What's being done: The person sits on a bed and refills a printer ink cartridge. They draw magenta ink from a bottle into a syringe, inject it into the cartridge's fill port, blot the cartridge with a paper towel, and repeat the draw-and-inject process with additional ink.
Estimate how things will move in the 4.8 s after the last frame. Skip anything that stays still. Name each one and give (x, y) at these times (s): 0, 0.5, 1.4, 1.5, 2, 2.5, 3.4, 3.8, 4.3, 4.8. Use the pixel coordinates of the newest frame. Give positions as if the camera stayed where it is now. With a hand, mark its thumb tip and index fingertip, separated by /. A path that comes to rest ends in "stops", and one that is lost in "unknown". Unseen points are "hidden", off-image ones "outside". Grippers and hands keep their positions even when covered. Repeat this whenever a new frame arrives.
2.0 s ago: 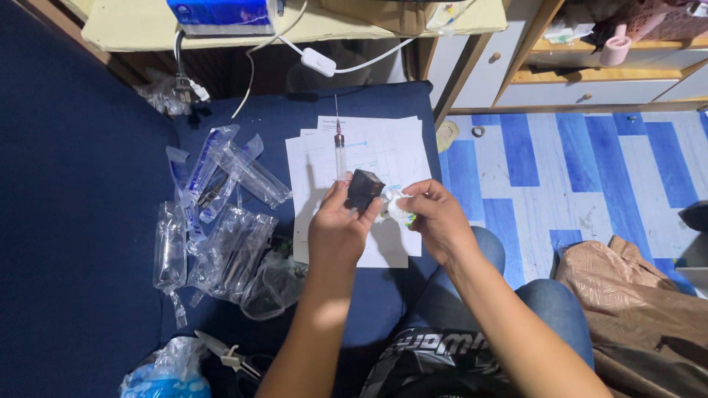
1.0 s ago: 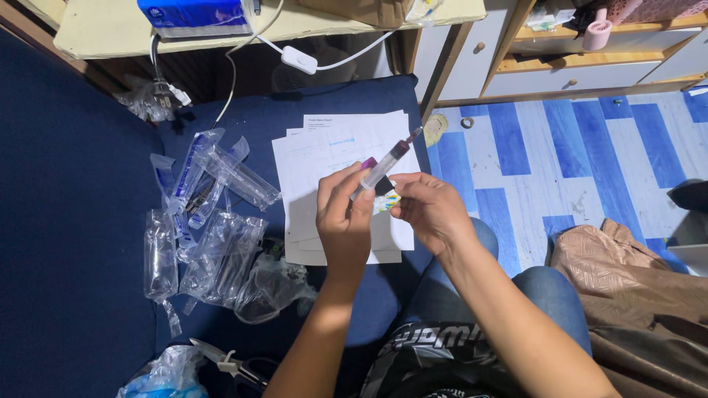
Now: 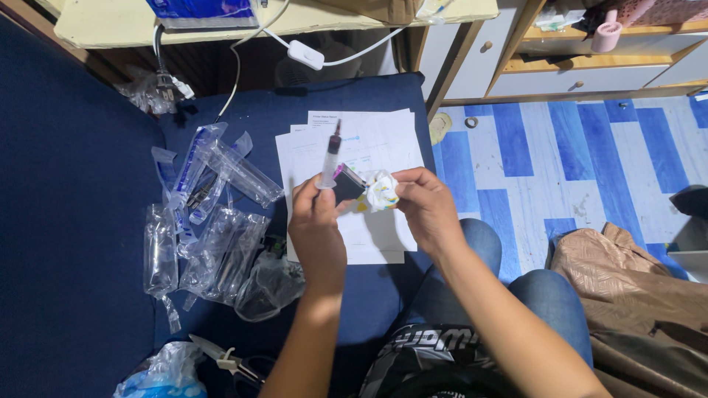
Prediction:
clear plastic syringe with needle: (331, 160) (351, 184) (304, 220) (304, 219) (301, 213) (299, 121) (288, 25) outside stops
black ink cartridge with magenta top: (348, 184) (358, 202) (359, 203) (356, 203) (350, 203) (329, 200) (323, 121) (322, 91) (324, 83) (323, 82)
crumpled ink-stained paper towel: (379, 190) hidden hidden hidden hidden hidden (339, 206) stops
left hand: (324, 190)/(332, 175) (342, 206)/(345, 193) (278, 234)/(282, 217) (280, 234)/(284, 217) (284, 225)/(288, 210) (295, 92)/(285, 64) outside outside outside outside
right hand: (400, 188)/(395, 181) (360, 223)/(358, 192) (366, 217)/(361, 193) (366, 216)/(359, 191) (361, 220)/(354, 194) (344, 209)/(336, 189) (344, 113)/(337, 120) (343, 81)/(341, 88) (347, 70)/(336, 75) (346, 72)/(341, 77)

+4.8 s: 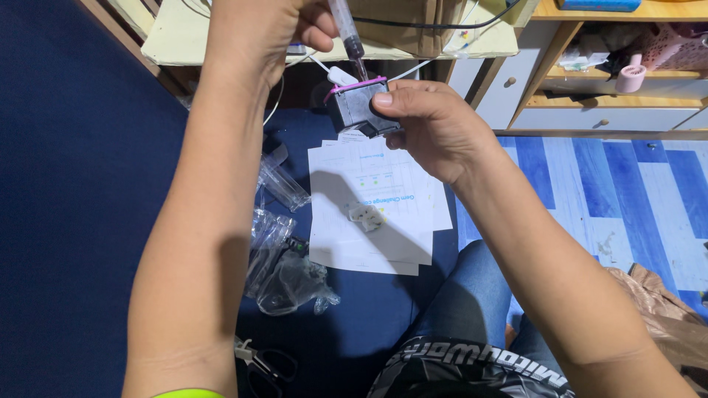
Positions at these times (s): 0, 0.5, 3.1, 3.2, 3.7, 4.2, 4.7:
clear plastic syringe with needle: (343, 20) (345, 22) hidden (336, 105) (357, 191) (358, 211) (326, 207)
black ink cartridge with magenta top: (362, 106) (363, 107) (344, 123) (349, 157) (367, 210) (366, 219) (356, 219)
right hand: (382, 99)/(378, 103) (383, 99)/(381, 106) (364, 146)/(362, 115) (360, 175)/(361, 145) (378, 219)/(373, 199) (379, 228)/(371, 208) (395, 227)/(387, 204)

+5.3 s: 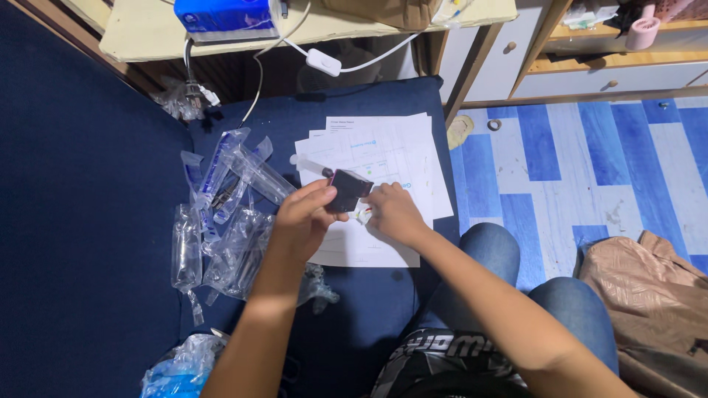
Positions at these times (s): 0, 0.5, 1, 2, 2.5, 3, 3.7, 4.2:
clear plastic syringe with needle: (314, 167) (299, 151) (337, 186) (297, 171) (343, 190) (318, 180) (265, 172) (354, 209)
black ink cartridge with magenta top: (348, 190) (358, 178) (366, 192) (349, 191) (371, 202) (374, 203) (379, 191) (425, 168)
crumpled ink-stained paper towel: (364, 214) (382, 197) (390, 194) (383, 198) stops
left hand: (329, 189)/(347, 187) (346, 187)/(348, 171) (363, 207)/(361, 180) (342, 202)/(338, 190) (373, 218)/(355, 187) (306, 179)/(307, 167) (253, 175)/(254, 166) (345, 222)/(341, 216)
right hand: (374, 220)/(366, 200) (387, 207)/(381, 179) (389, 203)/(389, 169) (404, 188)/(391, 160) (379, 218)/(368, 186) (382, 220)/(373, 192) (391, 197)/(383, 179) (433, 168)/(429, 154)

